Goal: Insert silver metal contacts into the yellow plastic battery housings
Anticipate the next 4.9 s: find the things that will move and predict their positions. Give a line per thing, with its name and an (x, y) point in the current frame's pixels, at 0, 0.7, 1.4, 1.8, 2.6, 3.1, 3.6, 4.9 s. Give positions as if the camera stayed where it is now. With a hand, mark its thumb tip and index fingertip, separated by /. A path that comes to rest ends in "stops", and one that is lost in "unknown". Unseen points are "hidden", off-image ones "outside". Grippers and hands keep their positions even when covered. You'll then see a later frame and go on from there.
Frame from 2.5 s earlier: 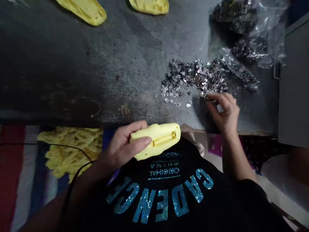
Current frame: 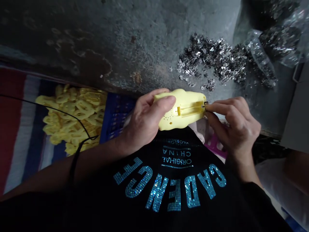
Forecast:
yellow plastic battery housing: (180, 109) (178, 106) (191, 116) (201, 116) (212, 146) (190, 91) (177, 122) (179, 114)
left hand: (178, 97)/(174, 98) (177, 96)/(171, 101) (197, 119)/(188, 123) (208, 135)/(197, 113) (203, 159)/(226, 122) (195, 111)/(194, 98) (180, 118)/(173, 104) (183, 111)/(174, 104)
right hand: (207, 114)/(202, 111) (207, 114)/(200, 105) (206, 113)/(208, 101) (210, 114)/(214, 108) (227, 136)/(242, 119) (202, 118)/(204, 108) (198, 119)/(198, 110) (196, 114)/(200, 119)

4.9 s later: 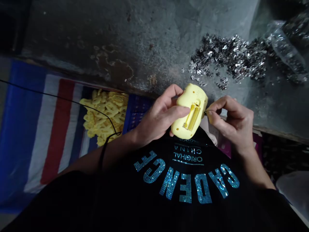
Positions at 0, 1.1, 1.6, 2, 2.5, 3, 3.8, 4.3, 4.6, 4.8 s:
yellow plastic battery housing: (190, 112) (193, 120) (193, 120) (197, 120) (209, 109) (226, 130) (216, 118) (180, 120) (178, 110) (185, 110)
small silver metal contact: (206, 112) (202, 110) (200, 110) (203, 112) hidden hidden hidden hidden hidden hidden
small silver metal contact: hidden hidden hidden hidden hidden hidden hidden (208, 84) (206, 85) (207, 102)
left hand: (193, 109)/(185, 102) (199, 109)/(190, 110) (200, 108)/(191, 110) (201, 111)/(193, 111) (208, 125)/(199, 117) (230, 161)/(226, 138) (204, 147)/(214, 112) (178, 119)/(190, 98) (177, 102)/(185, 87) (183, 98)/(192, 84)
right hand: (206, 112)/(211, 117) (203, 110)/(205, 114) (201, 112)/(201, 113) (204, 114)/(204, 96) (215, 112)/(224, 96) (200, 129)/(205, 108) unknown

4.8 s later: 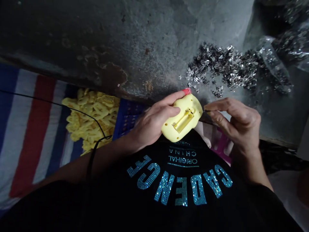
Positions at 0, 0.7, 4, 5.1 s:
yellow plastic battery housing: (182, 118) (188, 126) (227, 113) hidden
small silver metal contact: (205, 111) (200, 120) hidden hidden
left hand: (182, 107)/(190, 92) (191, 112)/(200, 99) (219, 140)/(218, 105) unknown
right hand: (207, 113)/(203, 111) (205, 127)/(198, 125) (258, 113)/(302, 96) outside

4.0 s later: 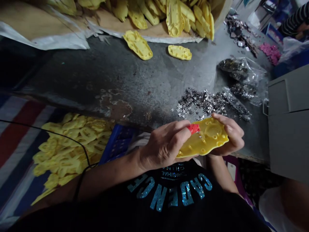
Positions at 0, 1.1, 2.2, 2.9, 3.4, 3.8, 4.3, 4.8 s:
yellow plastic battery housing: (180, 52) (174, 41) (200, 143) (192, 132) (194, 135) (198, 135) (193, 140) (188, 145)
small silver metal contact: hidden hidden hidden (201, 122) (206, 127) (207, 127) (201, 136) (199, 134)
right hand: (221, 137)/(232, 129) (179, 61)/(183, 67) (206, 142)/(206, 133) (203, 123)/(201, 122) (211, 129)/(206, 128) (208, 130)/(208, 129) (200, 139)/(201, 138) (201, 140)/(198, 137)

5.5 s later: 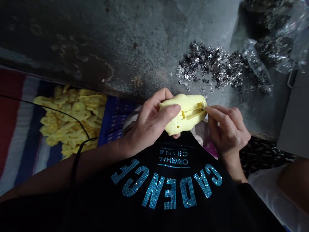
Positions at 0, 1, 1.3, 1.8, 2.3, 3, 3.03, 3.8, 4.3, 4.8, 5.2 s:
yellow plastic battery housing: (184, 113) (196, 117) (209, 125) (212, 149) (206, 124) (177, 123) (175, 122) (169, 109) (167, 108) (179, 116) (181, 122)
small silver metal contact: hidden hidden hidden hidden hidden hidden hidden hidden (202, 88) (193, 114) (200, 120)
left hand: (183, 106)/(172, 109) (201, 131)/(188, 128) (212, 164)/(207, 123) (206, 176)/(226, 123) (204, 135)/(208, 110) (176, 120)/(170, 104) (174, 117)/(168, 102) (168, 99)/(165, 88) (167, 96)/(163, 87) (181, 107)/(179, 95) (183, 114)/(181, 100)
right hand: (210, 117)/(203, 109) (204, 111)/(206, 102) (220, 118)/(229, 107) (230, 140)/(236, 119) (220, 124)/(227, 109) (197, 122)/(199, 116) (197, 122)/(199, 115) (211, 96)/(210, 96) (204, 90)/(202, 92) (196, 118)/(193, 115) (199, 124)/(199, 122)

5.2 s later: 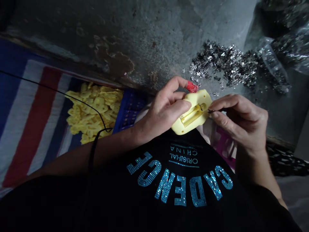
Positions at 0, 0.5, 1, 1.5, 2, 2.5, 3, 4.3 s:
yellow plastic battery housing: (192, 112) (192, 115) (191, 113) (203, 105) (231, 113) (233, 120) (168, 97) (181, 97)
small silver metal contact: (211, 111) (203, 109) (200, 109) hidden hidden hidden hidden hidden
left hand: (194, 104)/(193, 92) (197, 106)/(196, 94) (196, 101)/(194, 93) (205, 118)/(210, 96) (228, 143)/(236, 110) (221, 142)/(234, 117) (165, 101)/(163, 89) (179, 92)/(179, 85)
right hand: (210, 115)/(209, 112) (207, 117)/(200, 116) (208, 122)/(195, 115) (201, 117)/(209, 89) (209, 115)/(225, 91) (236, 128)/(274, 109) (206, 94)/(206, 88) (214, 89)/(214, 90)

